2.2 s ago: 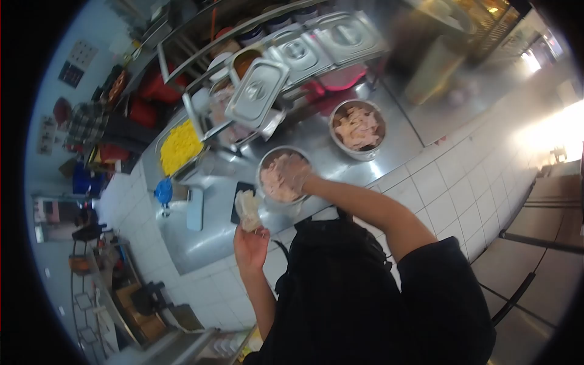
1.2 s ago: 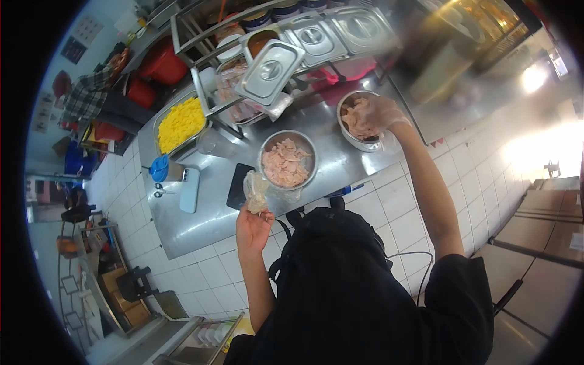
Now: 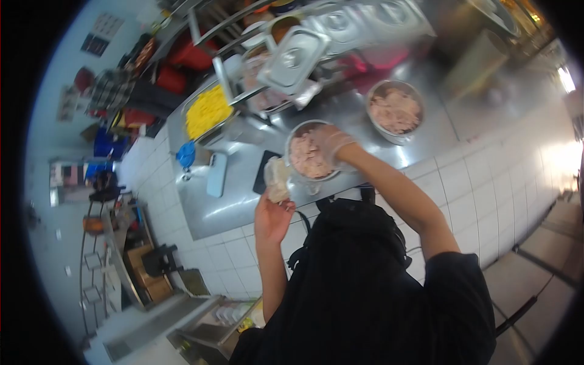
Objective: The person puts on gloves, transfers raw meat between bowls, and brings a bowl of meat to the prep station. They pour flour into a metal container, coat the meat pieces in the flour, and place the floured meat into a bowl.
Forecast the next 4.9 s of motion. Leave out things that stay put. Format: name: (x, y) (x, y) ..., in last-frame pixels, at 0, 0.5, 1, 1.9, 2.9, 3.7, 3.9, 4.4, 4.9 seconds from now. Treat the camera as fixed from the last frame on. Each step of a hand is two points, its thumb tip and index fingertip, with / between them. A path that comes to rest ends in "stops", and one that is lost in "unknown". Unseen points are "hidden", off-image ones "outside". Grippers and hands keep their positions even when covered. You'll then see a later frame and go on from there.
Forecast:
handful of raw meat pieces: hidden (312, 143) (312, 139) (398, 97) hidden hidden hidden hidden hidden
right hand: (322, 155)/(317, 140) (313, 146)/(310, 141) (314, 140)/(313, 138) (398, 100)/(400, 95) (396, 86)/(402, 88) (313, 149)/(314, 147) (318, 146)/(319, 144) (318, 130)/(318, 132) (318, 135)/(324, 132)

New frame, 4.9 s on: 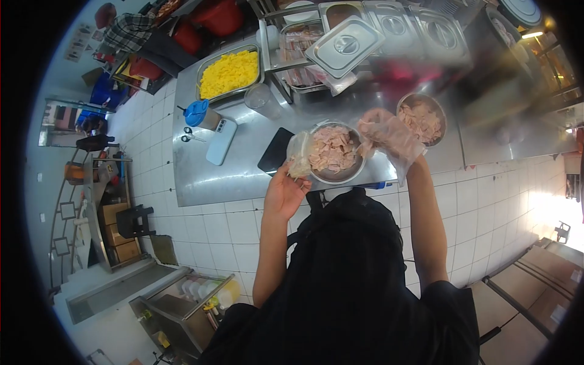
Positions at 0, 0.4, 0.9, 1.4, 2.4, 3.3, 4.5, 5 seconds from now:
crumpled soiled plastic bag: (299, 155) (298, 154) (291, 155) (279, 160) (308, 147) (302, 156) (305, 152) (302, 155)
left hand: (288, 164)/(295, 160) (287, 162)/(295, 158) (281, 164)/(286, 159) (271, 170)/(276, 164) (294, 157)/(301, 153) (289, 166)/(296, 163) stops
right hand: (362, 124)/(363, 124) (455, 98)/(450, 93) (344, 140)/(346, 134) (334, 150)/(342, 145) (469, 143)/(467, 132) (344, 156)/(348, 154) (468, 111)/(467, 106) (426, 105)/(434, 106)

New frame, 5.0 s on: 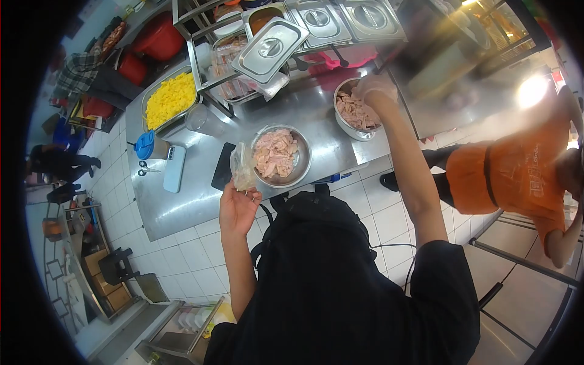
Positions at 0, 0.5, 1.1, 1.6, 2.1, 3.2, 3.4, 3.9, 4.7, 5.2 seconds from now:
crumpled soiled plastic bag: (242, 167) (236, 169) (228, 172) (216, 177) (198, 185) (286, 165) stops
clear plastic wrap with white label: hidden hidden hidden hidden (229, 161) (250, 143) (243, 136) (275, 164) (286, 158) (288, 157)
left hand: (234, 179)/(239, 174) (226, 184)/(233, 178) (219, 184)/(226, 179) (208, 189)/(215, 183) (187, 194)/(194, 189) (243, 147)/(234, 143) (237, 147)/(225, 138) (295, 198)/(292, 188) (256, 181)/(256, 187) (259, 179)/(256, 187)
right hand: (362, 89)/(372, 88) (324, 114)/(326, 110) (305, 168)/(304, 165) (285, 163)/(295, 163) (277, 126)/(282, 121) (288, 129)/(292, 129) (293, 119)/(296, 116) (269, 152)/(286, 143) (319, 159)/(322, 163) (333, 161)/(335, 167)

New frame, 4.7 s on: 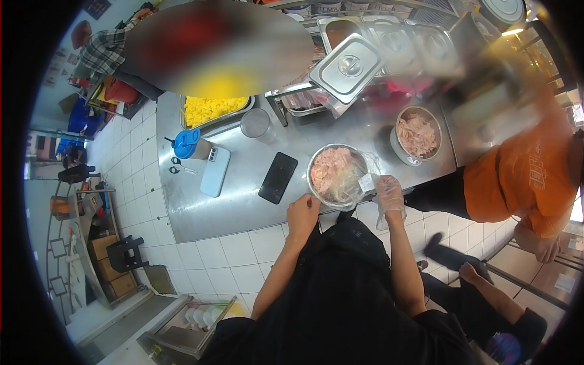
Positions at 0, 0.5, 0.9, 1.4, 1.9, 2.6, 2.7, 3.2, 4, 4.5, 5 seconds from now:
wide steel bowl of raw meat: (338, 176) (338, 176) (338, 176) (338, 176) (339, 175) (397, 208) (422, 235) (448, 344) (476, 347) (519, 299) outside
crumpled soiled plastic bag: (343, 185) (343, 185) (343, 185) (343, 185) (349, 182) (399, 223) (419, 249) (442, 350) (476, 349) (518, 302) outside
clear plastic wrap with white label: (347, 178) (349, 177) (347, 178) (351, 176) (351, 176) (406, 217) (429, 244) (451, 350) (477, 349) (521, 304) outside
stainless steel refrigerator door: hidden hidden hidden hidden hidden hidden hidden hidden outside (520, 358) outside
left hand: (315, 198)/(313, 203) (317, 195)/(311, 202) (305, 198)/(304, 204) (311, 190)/(306, 192) (308, 189)/(302, 188) (391, 215)/(385, 206) (414, 240)/(412, 230) (453, 336)/(454, 329) (485, 329)/(480, 333) (495, 315)/(486, 314) (488, 323)/(476, 323)
right hand: (377, 181)/(377, 184) (389, 185)/(390, 190) (382, 185)/(386, 187) (405, 178)/(400, 180) (376, 191)/(377, 193) (405, 228)/(411, 223) (420, 254)/(431, 252) (441, 359)/(444, 352) (476, 357)/(471, 355) (515, 314)/(514, 310) outside

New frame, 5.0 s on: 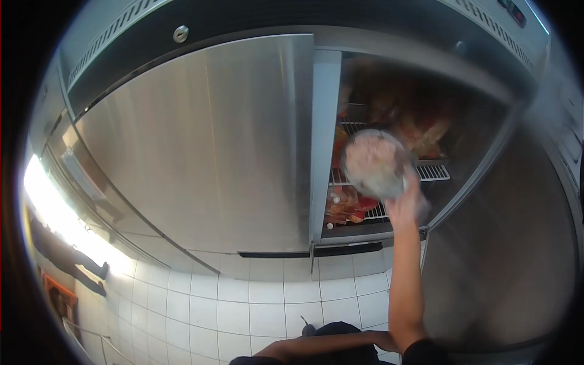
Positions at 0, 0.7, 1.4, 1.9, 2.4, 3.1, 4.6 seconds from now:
wide steel bowl of raw meat: (376, 164) (356, 119) hidden hidden hidden hidden hidden
clear plastic wrap with white label: (380, 168) (356, 119) hidden hidden hidden hidden hidden
stainless steel refrigerator door: (506, 246) (511, 249) (530, 314) hidden hidden hidden hidden
left hand: (410, 341)/(412, 332) (412, 350)/(413, 336) (366, 343)/(373, 328) (440, 355)/(444, 336) outside (510, 301)/(506, 301) unknown
right hand: (411, 170)/(402, 160) (372, 111)/(366, 118) outside/(449, 363) outside unknown

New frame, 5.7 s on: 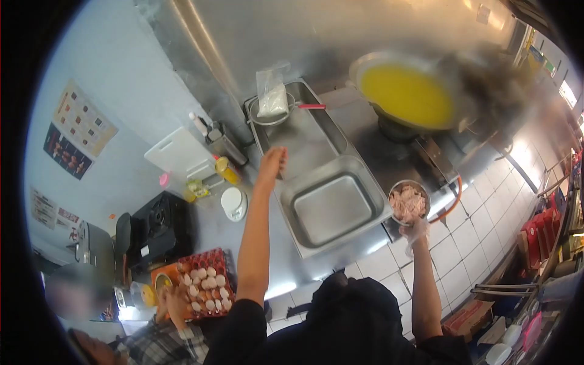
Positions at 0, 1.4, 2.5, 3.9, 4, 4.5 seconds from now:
clear bag of flour: (272, 93) (334, 161) (421, 219) (426, 215) stops
left hand: (282, 148)/(286, 153) (312, 159)/(297, 149) (436, 224)/(436, 220) (439, 218)/(439, 217) stops
right hand: (412, 217)/(410, 216) (453, 179)/(453, 179) (452, 186)/(449, 193) (456, 191)/(455, 199) stops

